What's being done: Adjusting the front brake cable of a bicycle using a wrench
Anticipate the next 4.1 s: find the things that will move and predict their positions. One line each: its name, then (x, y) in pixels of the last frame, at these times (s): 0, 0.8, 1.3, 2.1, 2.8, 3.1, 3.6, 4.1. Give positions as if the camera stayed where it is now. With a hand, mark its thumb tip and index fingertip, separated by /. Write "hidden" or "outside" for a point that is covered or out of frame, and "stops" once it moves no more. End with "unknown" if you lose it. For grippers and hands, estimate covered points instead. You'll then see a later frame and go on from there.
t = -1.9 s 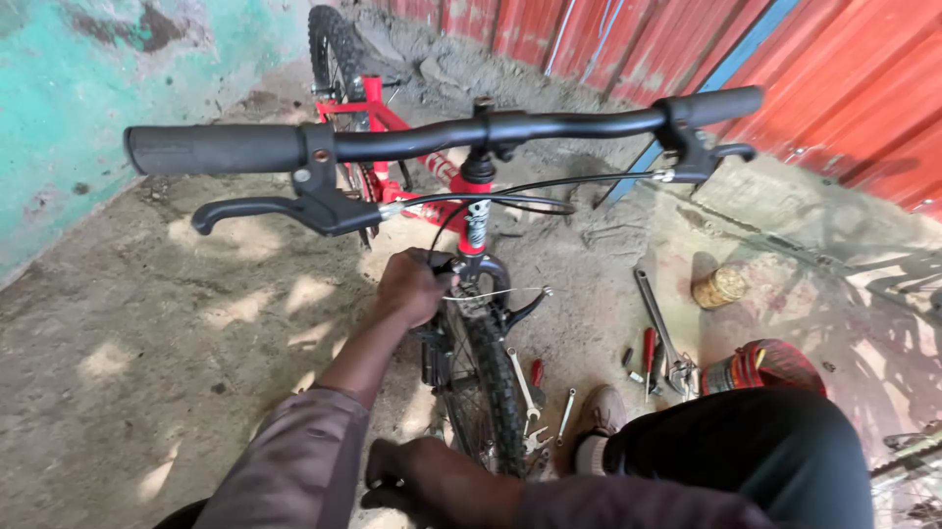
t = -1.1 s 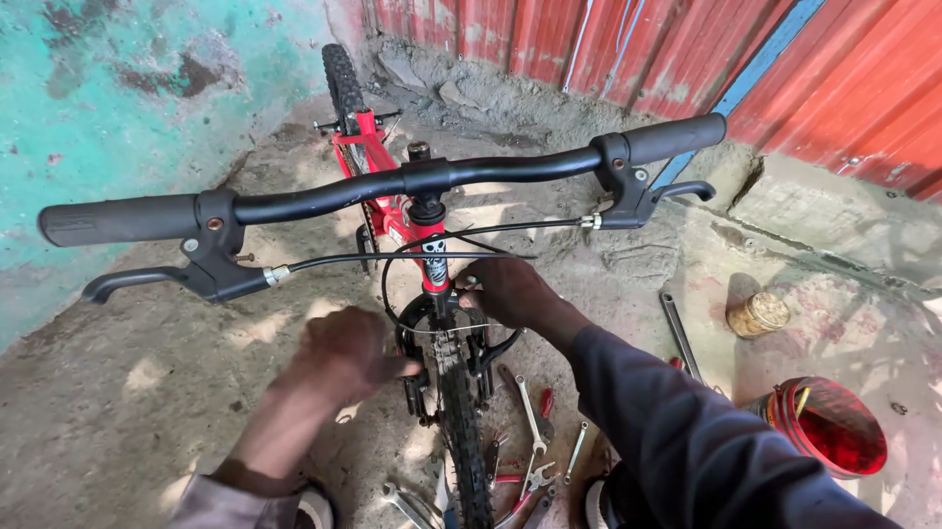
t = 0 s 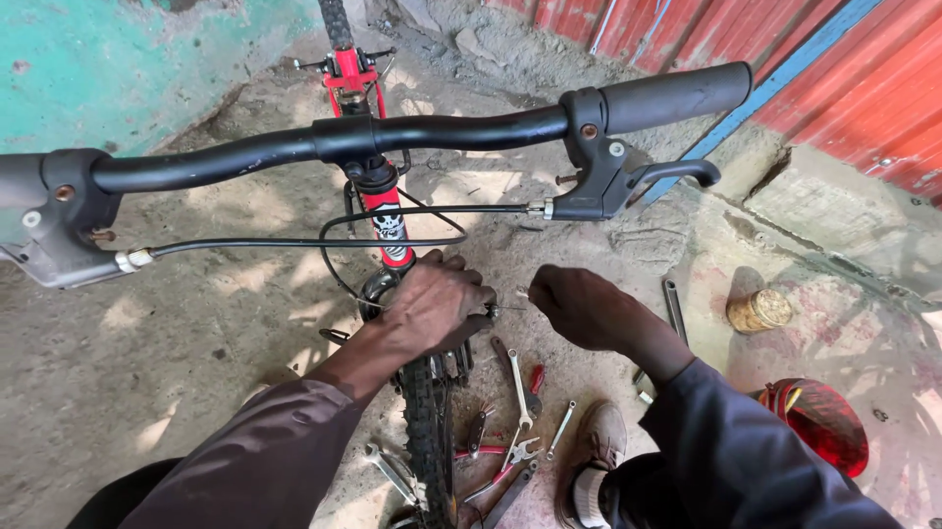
small silver combination wrench: (525, 295) (523, 293) (512, 304) (518, 292) (520, 295) (519, 293) (508, 311) (527, 316)
red bicycle with black handlebar: (387, 225) (396, 224) (395, 222) (399, 220) (395, 223) (400, 220) stops
left hand: (475, 316)/(466, 301) (488, 323)/(475, 306) (477, 294)/(476, 309) (484, 307)/(473, 303) (492, 318)/(478, 305) (490, 315)/(478, 302) (476, 308)/(474, 302) (476, 306)/(475, 306)
right hand: (532, 296)/(548, 300) (509, 310)/(517, 305) (503, 322)/(520, 331) (515, 316)/(520, 297) (515, 313)/(527, 318) (511, 309)/(520, 300) (502, 327)/(513, 309) (508, 324)/(522, 316)

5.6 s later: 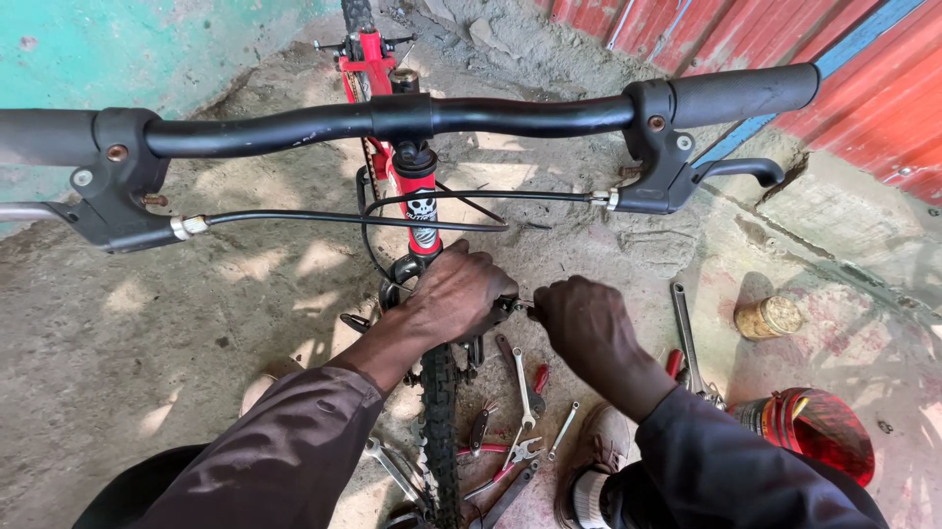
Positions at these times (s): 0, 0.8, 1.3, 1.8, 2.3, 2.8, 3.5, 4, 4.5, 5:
small silver combination wrench: (530, 304) (514, 348) (533, 308) (535, 301) (525, 310) (524, 306) (514, 302) (512, 292) (474, 285) (450, 295)
red bicycle with black handlebar: (421, 209) (413, 209) (420, 211) (421, 209) (421, 212) (408, 211) (435, 214) (446, 213) (445, 212) (463, 218)
left hand: (501, 310)/(494, 299) (497, 304)/(491, 297) (502, 311)/(495, 297) (509, 314)/(494, 304) (511, 310)/(495, 296) (495, 306)/(487, 300) (423, 338)/(385, 332) (382, 332)/(380, 313) (381, 326)/(388, 309) (399, 313)/(396, 296)
right hand: (546, 306)/(549, 319) (502, 339)/(501, 349) (551, 306)/(554, 323) (541, 289)/(550, 298) (538, 327)/(539, 333) (523, 322)/(522, 332) (501, 301)/(509, 307) (470, 303)/(485, 297) (451, 293)/(456, 290) (433, 304)/(433, 304)

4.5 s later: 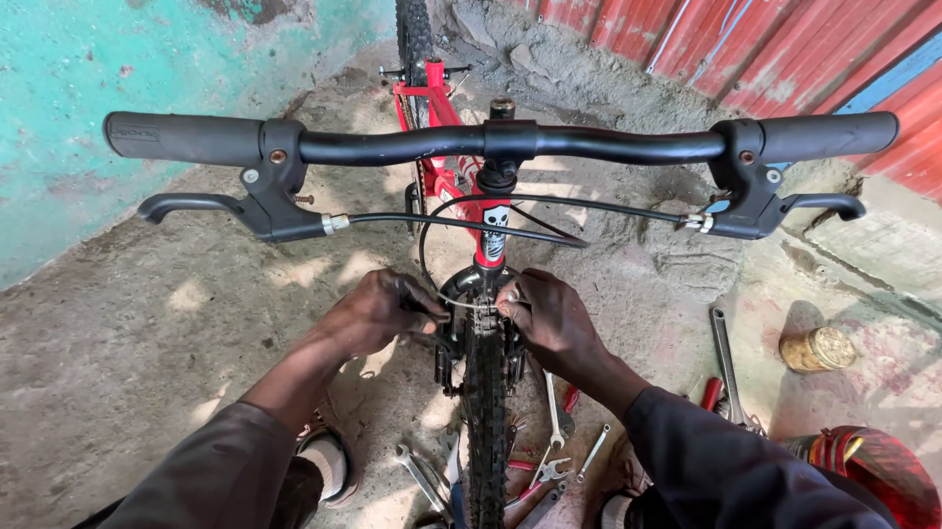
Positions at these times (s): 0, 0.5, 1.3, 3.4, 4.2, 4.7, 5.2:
small silver combination wrench: (518, 297) (498, 305) (487, 307) (562, 301) (567, 327) (569, 317) (562, 348)
red bicycle with black handlebar: (495, 226) (510, 233) (506, 231) (455, 221) (484, 226) stops
left hand: (429, 331)/(435, 316) (442, 321)/(440, 304) (447, 312)/(442, 315) (499, 323)/(485, 327) (542, 326)/(434, 315) (537, 325)/(507, 335) (542, 315)/(443, 306)
right hand: (497, 303)/(500, 301) (482, 312)/(481, 312) (474, 322)/(475, 312) (555, 310)/(551, 311) (586, 357)/(587, 341) (582, 322)/(579, 334) (550, 341)/(546, 361)

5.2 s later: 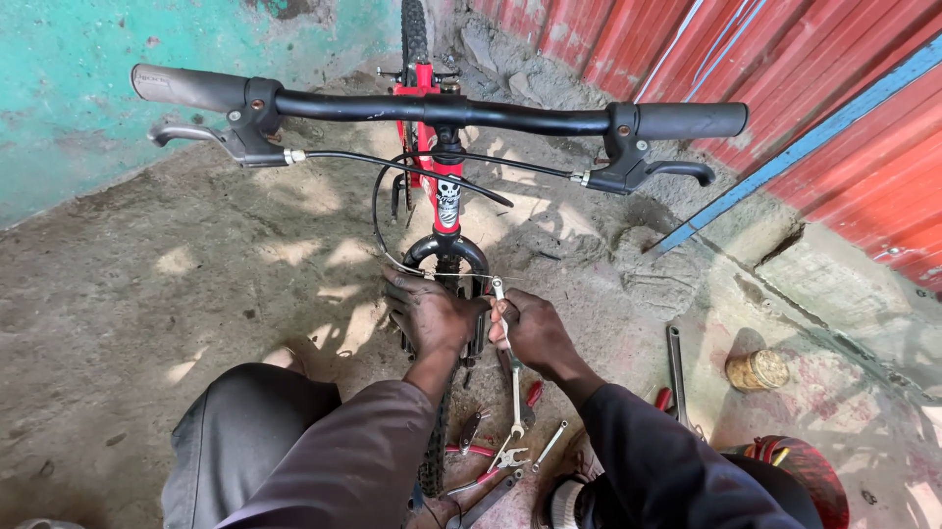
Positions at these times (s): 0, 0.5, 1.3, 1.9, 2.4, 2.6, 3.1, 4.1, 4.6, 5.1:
small silver combination wrench: (502, 313) (501, 292) (522, 279) (466, 250) (510, 276) (501, 281) (532, 251) (522, 267) stops
red bicycle with black handlebar: (447, 198) (440, 195) (430, 201) (434, 198) (433, 195) (433, 200) (433, 200) (417, 200) (416, 203) (432, 199)
left hand: (490, 286)/(404, 271) (474, 300)/(383, 263) (388, 274)/(405, 265) (479, 301)/(384, 271) (479, 307)/(383, 277) (467, 300)/(383, 269) (456, 290)/(381, 279) (427, 284)/(411, 267) (472, 280)/(389, 272) (388, 273)/(418, 274)
right hand: (491, 305)/(487, 323) (509, 296)/(509, 318) (520, 276)/(527, 270) (452, 249)/(466, 248) (502, 278)/(517, 289) (496, 276)/(515, 289) (515, 271)/(517, 266) (512, 271)/(514, 270) (511, 274)/(514, 272) (515, 274)/(517, 259)

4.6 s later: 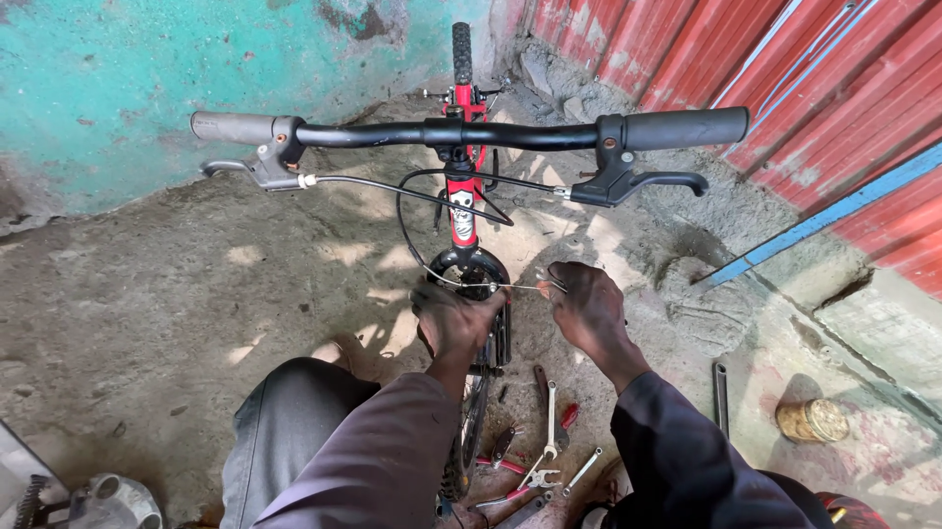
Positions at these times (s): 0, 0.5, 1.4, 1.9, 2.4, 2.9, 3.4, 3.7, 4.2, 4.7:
small silver combination wrench: (556, 285) (562, 283) (531, 289) (529, 266) (537, 268) (539, 274) (543, 275) (519, 285) (514, 280) (534, 295)
red bicycle with black handlebar: (462, 213) (477, 210) (489, 209) (488, 200) (493, 200) (494, 211) (498, 212) stops
left hand: (508, 291)/(430, 275) (429, 276)/(457, 280) (520, 287)/(451, 269) (506, 271)/(456, 255) (443, 256)/(467, 240) (523, 286)/(451, 265) (530, 290)/(451, 265) (510, 299)/(452, 270) stops
right hand: (547, 288)/(550, 286) (550, 288)/(554, 273) (532, 295)/(524, 281) (521, 269)/(532, 282) (531, 275)/(533, 277) (526, 277)/(534, 284) (526, 279)/(533, 270) (497, 289)/(529, 279) (504, 279)/(525, 262) (517, 286)/(533, 268)

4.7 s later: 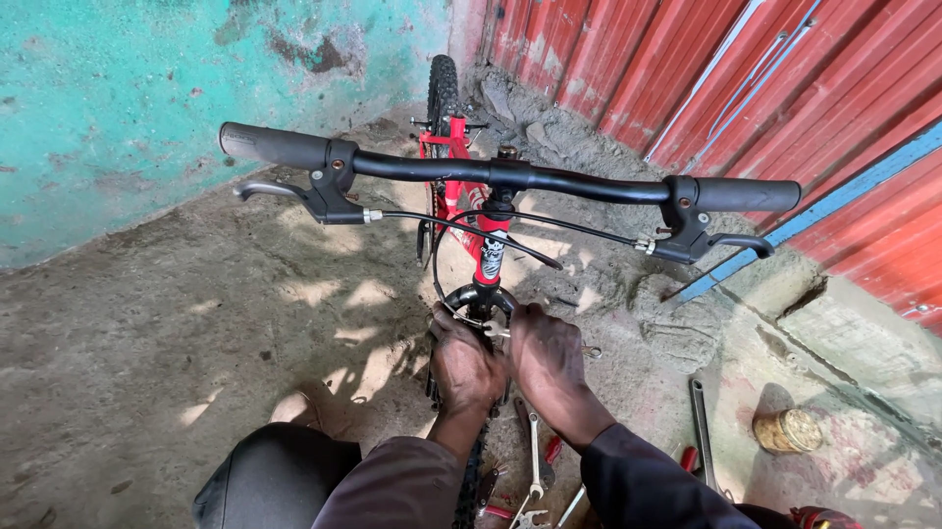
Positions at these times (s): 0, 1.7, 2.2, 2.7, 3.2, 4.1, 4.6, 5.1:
small silver combination wrench: (533, 338) (508, 331) (538, 321) (540, 313) (536, 318) (544, 334) (544, 336) (532, 325)
left hand: (504, 342)/(440, 311) (509, 349)/(442, 309) (527, 333)/(445, 304) (527, 332)/(445, 305) (445, 307)/(466, 289) (510, 330)/(445, 309) (503, 335)/(448, 311) (445, 304)/(469, 288)
right hand: (514, 330)/(529, 310) (502, 334)/(523, 317) (538, 331)/(535, 319) (543, 325)/(538, 325) (535, 326)/(530, 329) (510, 333)/(531, 312) (521, 315)/(526, 313) (516, 325)/(539, 304)

